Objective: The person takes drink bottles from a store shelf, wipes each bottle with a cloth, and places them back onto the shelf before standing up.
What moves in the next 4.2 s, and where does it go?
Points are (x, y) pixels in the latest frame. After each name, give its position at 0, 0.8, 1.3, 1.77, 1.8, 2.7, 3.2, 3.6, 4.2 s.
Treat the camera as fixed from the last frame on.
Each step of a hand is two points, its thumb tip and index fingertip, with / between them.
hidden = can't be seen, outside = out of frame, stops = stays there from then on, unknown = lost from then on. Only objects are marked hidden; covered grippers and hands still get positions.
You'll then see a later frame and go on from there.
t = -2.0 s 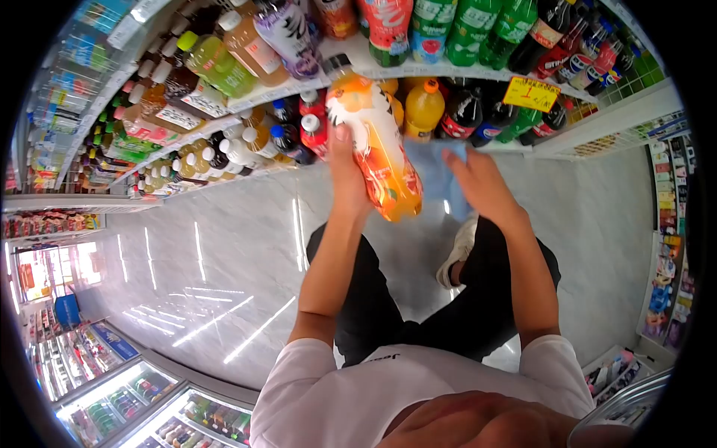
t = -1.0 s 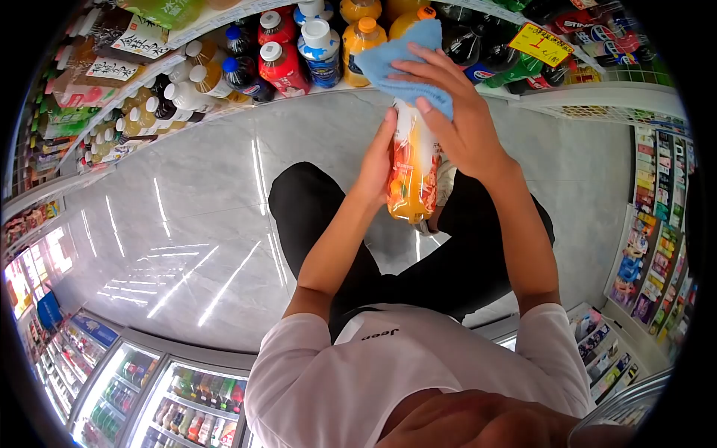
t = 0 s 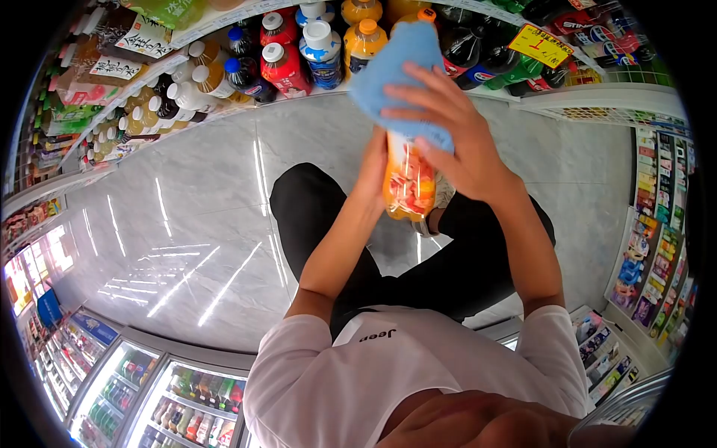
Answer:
orange-and-white drink bottle with black cap: (410, 159) (415, 158) (381, 131) (398, 170) (385, 160) (407, 149) (322, 88) (395, 129) (351, 103)
light blue cloth: (403, 85) (415, 82) (384, 114) (398, 96) (389, 108) (415, 77) (356, 150) (416, 90) (382, 115)
left hand: (377, 114)/(410, 111) (387, 114)/(422, 113) (366, 113)/(394, 98) (358, 119)/(393, 105) (349, 115)/(389, 101) (387, 124)/(403, 100) (288, 105)/(342, 81) (354, 112)/(392, 96) (339, 111)/(376, 90)
right hand: (419, 141)/(394, 118) (429, 136)/(406, 111) (403, 181)/(379, 153) (422, 178)/(391, 147) (415, 190)/(384, 162) (438, 137)/(403, 101) (390, 213)/(355, 195) (453, 136)/(412, 94) (409, 179)/(378, 156)

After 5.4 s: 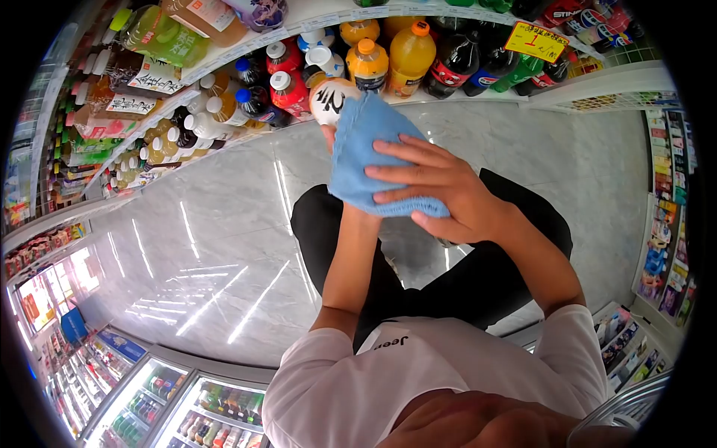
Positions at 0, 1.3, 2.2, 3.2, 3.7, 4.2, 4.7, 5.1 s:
orange-and-white drink bottle with black cap: (345, 118) hidden (375, 136) (428, 176) (374, 99) outside outside outside
light blue cloth: (379, 157) (383, 135) (436, 154) (441, 106) (440, 136) (412, 164) (404, 182) (402, 187)
left hand: (324, 134)/(367, 106) (339, 123)/(369, 102) (345, 132)/(369, 112) (426, 179)/(429, 150) (388, 102)/(366, 76) (341, 10)/outside outside outside
right hand: (415, 211)/(383, 195) (401, 196)/(375, 162) (450, 125)/(425, 149) (488, 121)/(447, 103) (448, 136)/(460, 145) (427, 173)/(439, 170) (420, 193)/(428, 181) (420, 198)/(428, 187)

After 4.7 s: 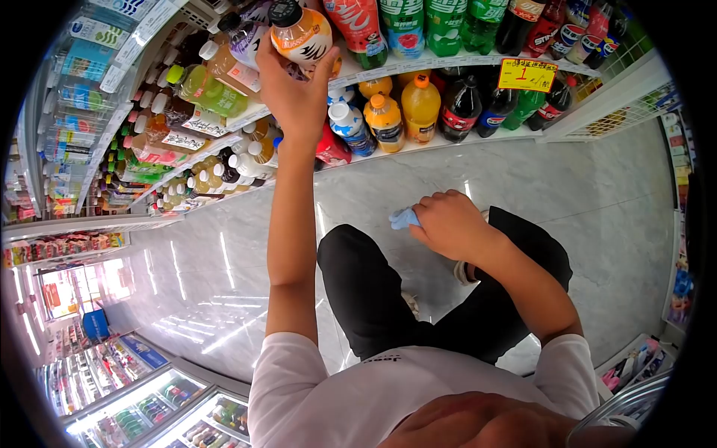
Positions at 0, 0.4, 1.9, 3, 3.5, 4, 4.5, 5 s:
orange-and-white drink bottle with black cap: (304, 38) (309, 36) (297, 31) (296, 55) (296, 55) (296, 55) hidden hidden
light blue cloth: (403, 218) (402, 222) (402, 224) (399, 232) (400, 230) (429, 210) (398, 153) (369, 201)
purple-and-white drink bottle with black cap: (247, 40) (247, 40) (247, 40) (251, 61) (251, 72) (281, 134) (407, 203) (351, 160)
left hand: (338, 52)/(277, 31) (339, 44)/(276, 23) (322, 46)/(266, 17) (292, 63)/(246, 68) (290, 72)/(245, 83) (284, 144)/(272, 125) (403, 195)/(411, 180) (351, 181)/(383, 163)
right hand: (417, 228)/(425, 218) (416, 232)/(425, 223) (417, 233)/(422, 221) (414, 238)/(421, 229) (417, 237)/(423, 226) (426, 197)/(435, 199) (421, 179)/(399, 155) (394, 248)/(371, 232)

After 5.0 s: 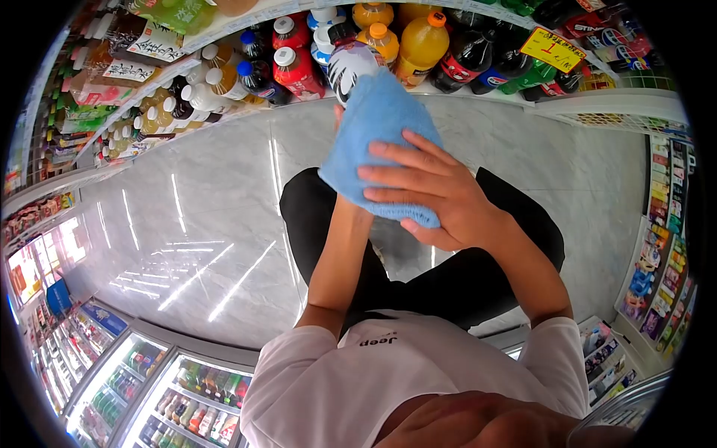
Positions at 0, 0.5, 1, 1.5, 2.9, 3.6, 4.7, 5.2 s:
light blue cloth: (379, 148) (427, 88) (380, 140) (422, 94) (482, 96) (385, 150) (377, 149) (424, 103)
purple-and-white drink bottle with black cap: (358, 90) (419, 160) (366, 83) (413, 167) (393, 136) (365, 87) (350, 90) (411, 163)
left hand: (342, 118)/(386, 101) (399, 149)/(405, 126) (341, 123)/(380, 108) (376, 141)/(410, 131) (355, 123)/(405, 116) (356, 120)/(394, 107) (320, 120)/(374, 99) (371, 132)/(415, 128)
right hand: (408, 214)/(377, 189) (447, 143)/(418, 105) (402, 205)/(373, 176) (437, 158)/(410, 126) (523, 81)/(485, 75) (406, 230)/(372, 209) (405, 225)/(370, 201) (438, 157)/(419, 105)

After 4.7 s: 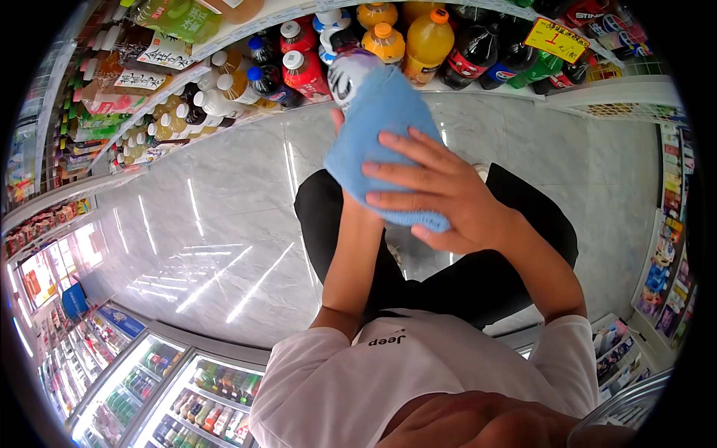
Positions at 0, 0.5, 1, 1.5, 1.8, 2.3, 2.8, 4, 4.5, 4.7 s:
light blue cloth: (384, 146) (427, 98) (387, 136) (384, 148) (449, 88) (398, 127) (435, 162) (474, 107) (465, 112) (461, 124)
purple-and-white drink bottle with black cap: (356, 90) (418, 159) (357, 90) (355, 91) (431, 154) (356, 114) (352, 100) (440, 170) (373, 101) (305, 55)
left hand: (329, 120)/(382, 98) (379, 130)/(423, 124) (331, 127)/(380, 104) (326, 115)/(377, 94) (388, 132)/(435, 125) (325, 112)/(365, 88) (365, 122)/(355, 88) (451, 207)/(451, 168) (403, 136)/(378, 96) (343, 82)/(308, 48)
right hand: (415, 219)/(378, 197) (443, 151)/(422, 100) (414, 203)/(377, 180) (406, 213)/(376, 181) (471, 129)/(438, 79) (436, 166)/(397, 136) (470, 116)/(432, 117) (487, 90)/(453, 88) (501, 78)/(457, 76) (494, 87)/(449, 87)

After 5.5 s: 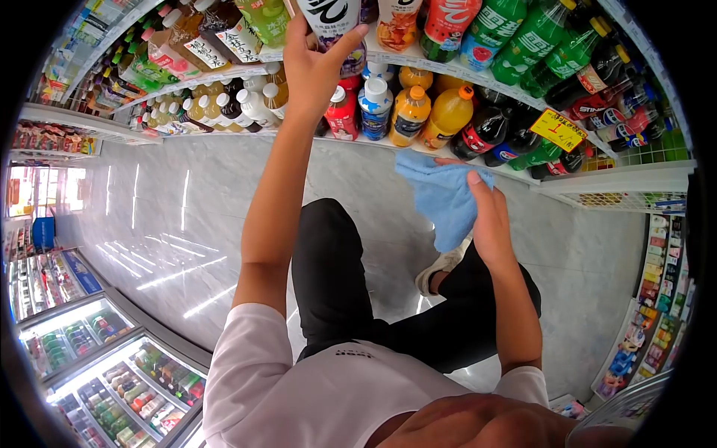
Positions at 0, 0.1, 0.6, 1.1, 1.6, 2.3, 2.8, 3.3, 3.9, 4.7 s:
light blue cloth: (444, 195) (443, 197) (440, 201) (435, 203) (432, 202) (434, 204) (430, 203) (442, 192) (444, 157) (392, 192)
purple-and-white drink bottle with black cap: (335, 22) (336, 20) (345, 15) (349, 11) (348, 5) (348, 5) (348, 5) (348, 5) hidden hidden
tan tea bottle with pink label and white cap: (295, 9) (295, 9) (295, 9) (295, 9) (295, 9) outside (303, 9) (284, 29) (439, 228) (391, 145)
left hand: (364, 29)/(328, 4) (362, 26)/(325, 0) (363, 17)/outside (370, 18)/outside (356, 25)/(315, 6) (319, 6)/outside (320, 17)/outside (299, 36)/(234, 21) (417, 190)/(449, 195) (365, 157)/(404, 152)
right hand: (473, 169)/(441, 164) (472, 170)/(441, 166) (468, 175)/(437, 174) (462, 177)/(432, 176) (457, 178)/(428, 175) (461, 179)/(431, 178) (456, 178)/(426, 178) (474, 168)/(446, 168) (474, 187)/(451, 144) (399, 253)/(381, 235)

